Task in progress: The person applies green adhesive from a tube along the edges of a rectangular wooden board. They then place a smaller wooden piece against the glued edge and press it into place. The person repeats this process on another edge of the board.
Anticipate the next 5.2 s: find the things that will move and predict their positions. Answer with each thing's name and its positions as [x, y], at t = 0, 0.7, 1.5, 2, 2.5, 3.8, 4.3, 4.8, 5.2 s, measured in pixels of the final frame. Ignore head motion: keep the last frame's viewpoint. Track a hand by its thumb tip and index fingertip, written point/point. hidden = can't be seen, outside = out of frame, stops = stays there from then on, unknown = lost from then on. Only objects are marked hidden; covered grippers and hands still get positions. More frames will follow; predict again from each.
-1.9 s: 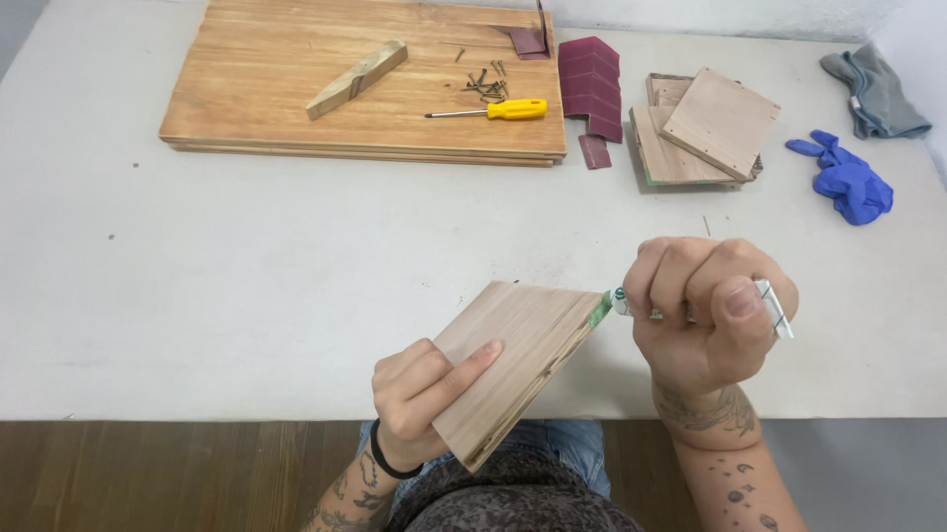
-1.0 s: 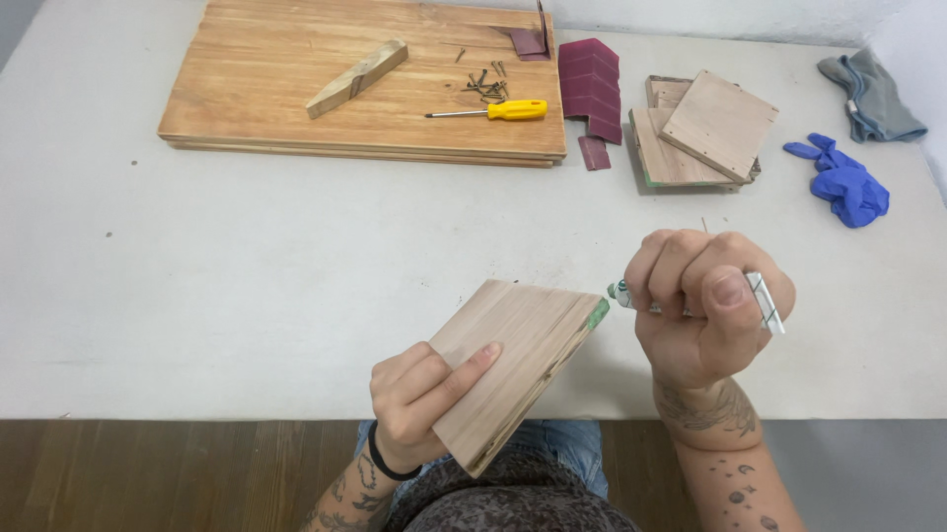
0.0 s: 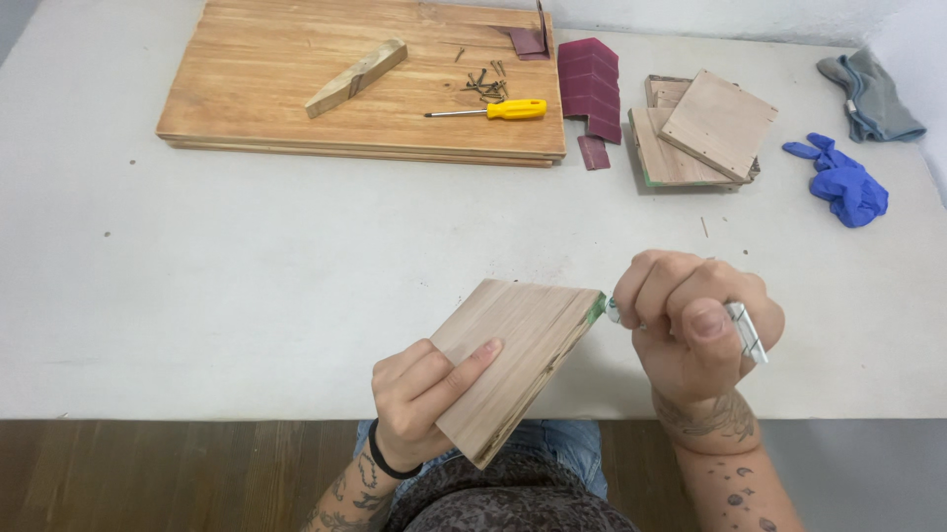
rectangular plywood board: [509, 361] [508, 360] [507, 354] [504, 358] [506, 356] [506, 360] [504, 339] [499, 326] [532, 298]
white tube of green adhesive: [685, 321] [693, 307] [678, 313] [682, 299] [677, 313] [690, 309] [700, 294] [636, 304] [629, 338]
left hand: [500, 390]/[489, 342] [496, 390]/[488, 342] [496, 391]/[492, 338] [492, 393]/[481, 341] [499, 400]/[490, 340] [498, 390]/[485, 342] [484, 361]/[470, 334] [510, 363]/[472, 287] [513, 337]/[472, 280]
right hand: [692, 303]/[692, 339] [713, 285]/[698, 323] [728, 300]/[695, 332] [751, 281]/[709, 313] [721, 304]/[697, 335] [747, 310]/[711, 335] [710, 285]/[708, 307] [551, 330]/[556, 310] [583, 314]/[579, 300]

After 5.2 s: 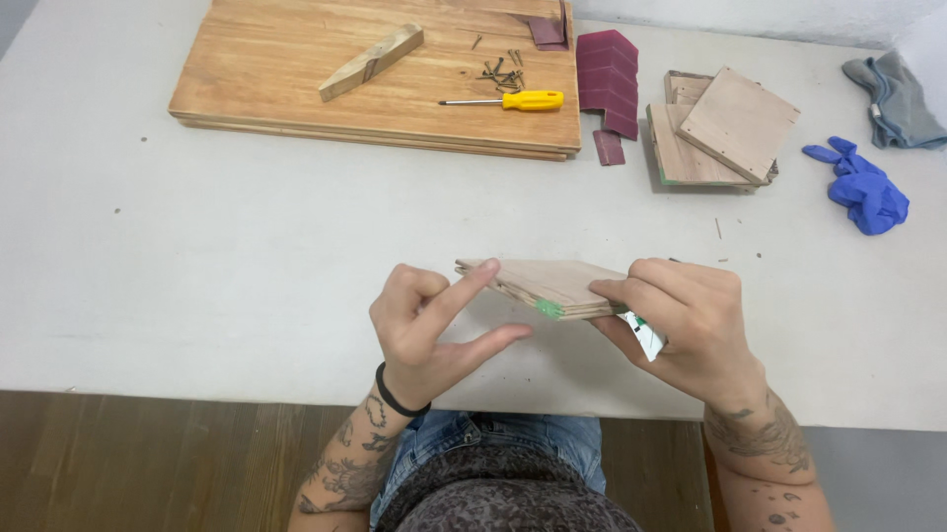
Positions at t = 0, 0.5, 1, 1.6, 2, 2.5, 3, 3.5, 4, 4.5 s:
rectangular plywood board: [547, 287] [564, 307] [528, 329] [508, 348] [525, 362] [515, 372] [509, 341] [536, 379] [542, 385] [541, 385]
white tube of green adhesive: [644, 331] [656, 357] [677, 362] [811, 333] [812, 339] [816, 332] [777, 281] [761, 276] [751, 249] [759, 264]
left hand: [526, 326]/[489, 266] [568, 336]/[549, 282] [472, 345]/[496, 286] [506, 361]/[505, 322] [482, 336]/[502, 328] [481, 382]/[480, 353] [506, 269]/[548, 280] [522, 301]/[563, 312] stops
right hand: [597, 305]/[595, 291] [594, 324]/[590, 312] [587, 343]/[593, 326] outside/[875, 361] outside/[865, 367] outside/[871, 360] [936, 227]/[823, 283] [851, 249]/[781, 288] [814, 182]/[766, 240] [825, 196]/[783, 257]

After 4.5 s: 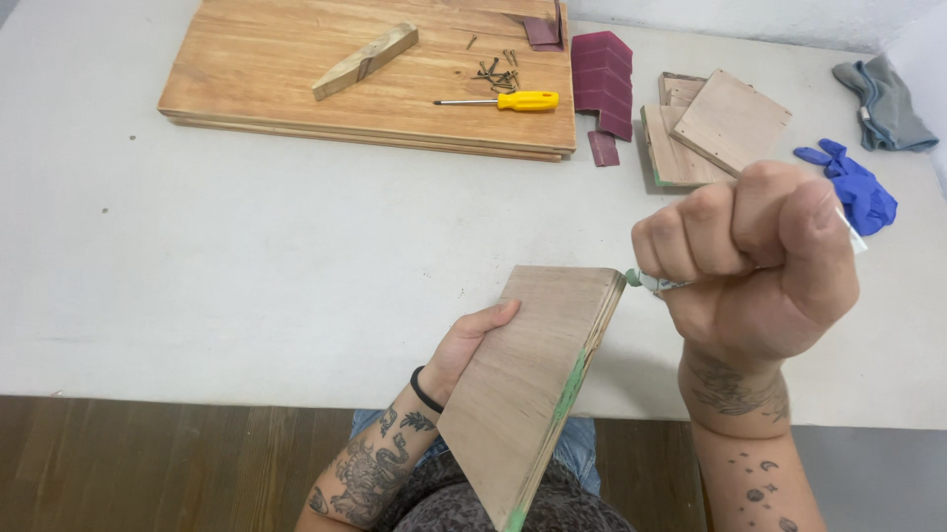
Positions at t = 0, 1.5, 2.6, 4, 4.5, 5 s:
rectangular plywood board: [533, 384] [536, 385] [536, 384] [531, 365] [538, 382] [536, 380]
white tube of green adhesive: [743, 263] [746, 272] [744, 273] [801, 291] [792, 336] [781, 321]
left hand: [516, 306]/[557, 313] [517, 309]/[559, 313] [516, 312]/[560, 312] [482, 364]/[493, 355] [491, 367]/[487, 378] [487, 366]/[483, 377]
right hand: [806, 197]/[767, 257] [816, 227]/[775, 275] [818, 227]/[774, 275] [894, 250]/[828, 275] [863, 327]/[806, 334] [938, 272]/[850, 327]

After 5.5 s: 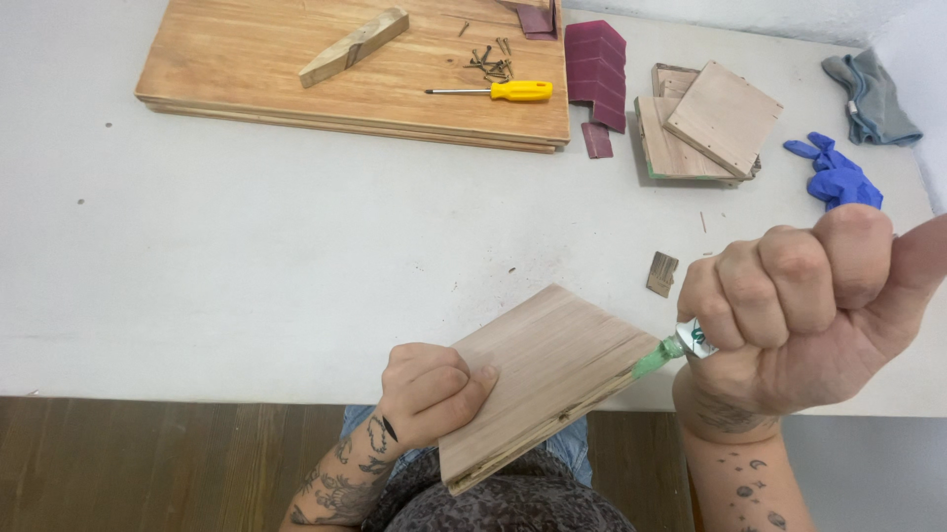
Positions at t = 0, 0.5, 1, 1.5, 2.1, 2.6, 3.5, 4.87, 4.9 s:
rectangular plywood board: [543, 381] [542, 378] [535, 376] [527, 371] [529, 362] [531, 362] [533, 358] [505, 342] [506, 342]
white tube of green adhesive: [777, 307] [777, 303] [770, 299] [772, 308] [789, 361] [779, 356] [784, 338] [723, 252] [722, 254]
left hand: [489, 369]/[488, 379] [491, 366]/[487, 378] [488, 360]/[481, 374] [485, 355]/[475, 373] [480, 361]/[481, 375] [481, 361]/[482, 378] [482, 357]/[483, 372] [457, 284]/[484, 248] [458, 285]/[484, 249]
right hand: [945, 224]/[847, 299] [944, 215]/[842, 292] [945, 199]/[825, 282] outside/[839, 308] outside/[823, 406] [943, 420]/[812, 393] [946, 377]/[822, 371] [699, 238]/[755, 230] [697, 238]/[754, 231]

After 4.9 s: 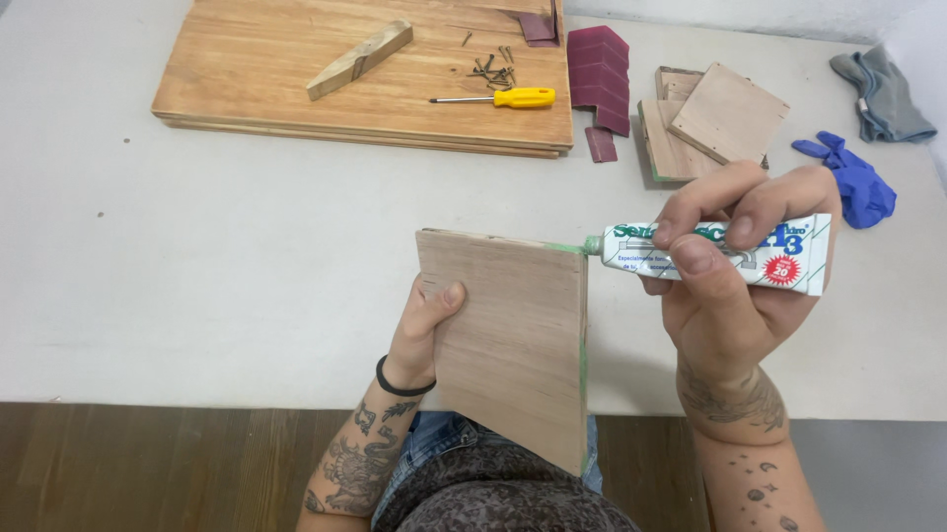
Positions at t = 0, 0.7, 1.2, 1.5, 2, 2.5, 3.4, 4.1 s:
rectangular plywood board: [507, 343] [514, 347] [513, 345] [514, 343] [514, 340] [508, 333] [543, 302] [545, 293]
white tube of green adhesive: [713, 251] [744, 284] [747, 287] [751, 288] [735, 290] [737, 266] [793, 361] [703, 305]
left hand: [458, 287]/[485, 252] [465, 294]/[487, 262] [463, 294]/[488, 261] [463, 294]/[483, 259] [465, 295]/[481, 262] [455, 313]/[471, 272] [498, 297]/[497, 328] [507, 298]/[516, 320]
right hand: [688, 237]/[744, 228] [727, 267]/[780, 264] [725, 261]/[786, 262] [730, 260]/[790, 263] [715, 268]/[769, 273] [721, 248]/[767, 246] [858, 411]/[840, 390] [799, 309]/[729, 338]

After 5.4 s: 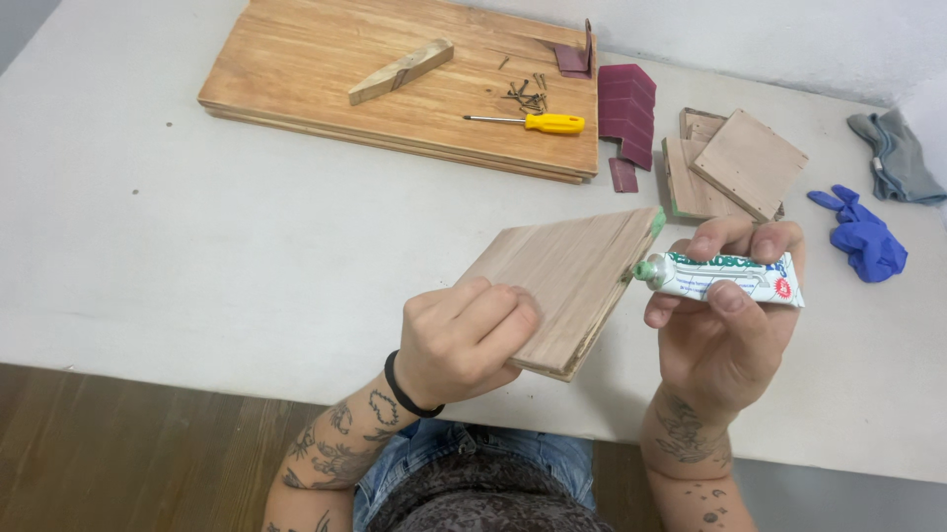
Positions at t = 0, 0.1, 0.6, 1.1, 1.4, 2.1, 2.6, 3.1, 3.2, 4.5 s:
rectangular plywood board: [559, 287] [558, 283] [553, 278] [548, 274] [545, 274] [541, 278] [546, 288] [552, 293] [552, 293] [567, 302]
white tube of green adhesive: [722, 278] [725, 279] [720, 278] [718, 299] [697, 307] [672, 316] [778, 304] [709, 298] [725, 320] [728, 309]
left hand: [492, 315]/[521, 316] [493, 307]/[518, 315] [488, 297]/[518, 311] [478, 303]/[511, 308] [476, 306]/[506, 310] [471, 308]/[503, 313] [511, 332]/[492, 302] [522, 348]/[502, 308] [527, 355]/[503, 306] [536, 307]/[531, 338]
right hand: [717, 283]/[756, 259] [721, 286]/[760, 262] [695, 275]/[762, 261] [686, 283]/[767, 298] [665, 292]/[694, 311] [662, 313]/[643, 326] [751, 297]/[775, 286] [687, 298]/[695, 278] [708, 323]/[712, 307] [846, 307]/[759, 324]

